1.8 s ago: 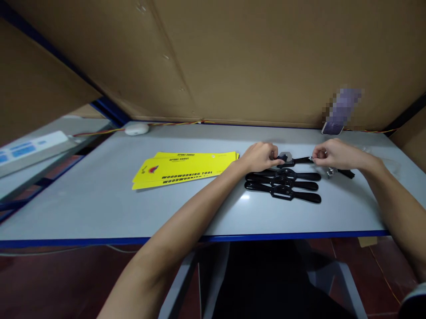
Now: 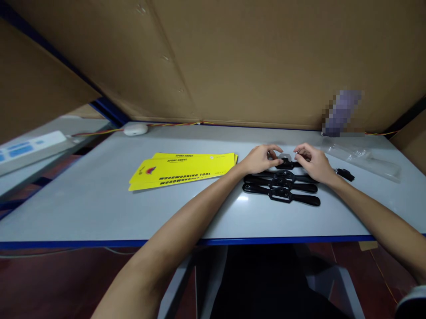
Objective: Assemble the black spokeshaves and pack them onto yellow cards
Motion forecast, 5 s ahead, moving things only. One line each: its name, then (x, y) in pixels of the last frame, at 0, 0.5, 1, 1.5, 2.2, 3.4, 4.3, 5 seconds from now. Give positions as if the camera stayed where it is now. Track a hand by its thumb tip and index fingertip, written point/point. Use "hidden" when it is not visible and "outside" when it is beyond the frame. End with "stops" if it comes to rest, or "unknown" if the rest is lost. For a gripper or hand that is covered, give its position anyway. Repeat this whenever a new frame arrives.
small silver screw: (296, 153) (293, 155) (293, 156) (285, 157) (285, 160) (283, 158) (286, 159) (287, 158)
right hand: (295, 155)/(293, 154) (293, 159)/(291, 154) (293, 158)/(292, 156) (290, 158)/(284, 161) (288, 162)/(283, 165) (288, 164)/(279, 161) (289, 165)/(286, 168) (294, 162)/(285, 158)

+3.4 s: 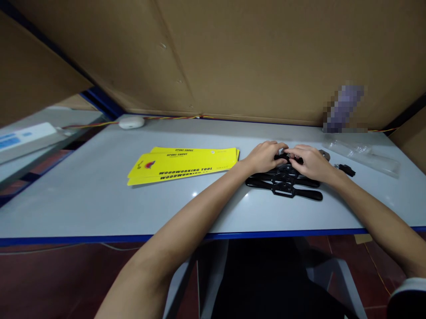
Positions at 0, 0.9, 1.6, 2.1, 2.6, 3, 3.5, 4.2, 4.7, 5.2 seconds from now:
right hand: (290, 159)/(281, 157) (291, 161)/(287, 164) (296, 157)/(286, 154) (293, 155)/(290, 158) (293, 156)/(293, 159) (292, 156)/(290, 159) (293, 154)/(286, 157) (291, 153)/(290, 155) (289, 159)/(291, 162) (295, 156)/(286, 152)

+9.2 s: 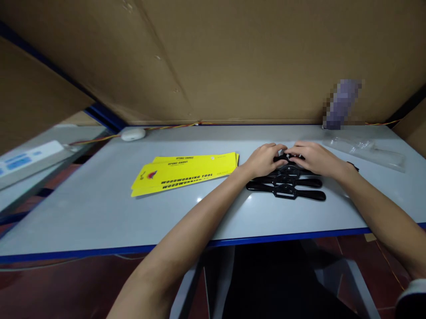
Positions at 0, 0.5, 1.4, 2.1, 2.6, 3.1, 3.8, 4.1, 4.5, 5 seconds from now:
black spokeshave: (285, 157) (284, 154) (282, 152) (272, 147) (265, 144) (265, 144) (267, 145) (269, 144) (275, 145) (275, 145)
black spokeshave: (288, 170) (288, 170) (288, 170) (288, 170) (287, 172) (286, 170) (285, 171) (285, 171) (281, 162) (281, 163)
steel spokeshave blade: hidden (325, 153) (325, 153) (321, 152) (319, 150) (292, 159) (286, 165) (286, 166) (280, 159) (281, 158)
left hand: (285, 161)/(287, 151) (284, 159)/(285, 152) (282, 157)/(282, 147) (266, 149)/(267, 140) (286, 162)/(284, 162) (274, 152)/(267, 156) (264, 150)/(258, 147) (266, 150)/(260, 149) (271, 150)/(267, 150) (282, 162)/(278, 149)
right hand: (291, 157)/(284, 156) (286, 156)/(287, 155) (285, 150)/(287, 151) (316, 146)/(314, 147) (318, 151)/(315, 145) (290, 161)/(288, 163) (285, 165)/(283, 162) (290, 172)/(291, 168) (285, 163)/(286, 159) (331, 142)/(343, 147)

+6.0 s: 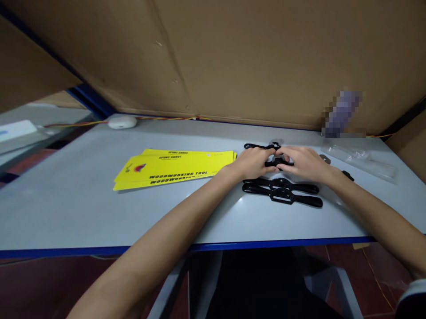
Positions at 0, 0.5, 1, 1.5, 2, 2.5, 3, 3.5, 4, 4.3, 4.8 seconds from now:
small silver screw: hidden (330, 174) (325, 174) (298, 153) (288, 155) (287, 156) (284, 158) (281, 159) (281, 162) stops
right hand: (280, 164)/(277, 157) (327, 176)/(328, 174) (324, 177)/(327, 181) (297, 156)/(298, 158) (288, 155)/(289, 157) (288, 156)/(285, 150) (285, 160)/(282, 158) (285, 163)/(279, 163) (284, 164)/(277, 164) stops

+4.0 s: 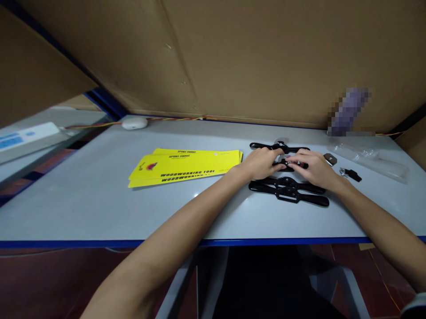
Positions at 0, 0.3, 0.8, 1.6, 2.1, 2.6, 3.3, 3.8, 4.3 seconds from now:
right hand: (290, 163)/(283, 163) (289, 163)/(280, 163) (289, 164)/(280, 164) (287, 164)/(286, 165) (286, 163)/(279, 163) (290, 162)/(289, 165) (291, 165)/(292, 167) (289, 168)/(289, 171) (293, 166)/(280, 162)

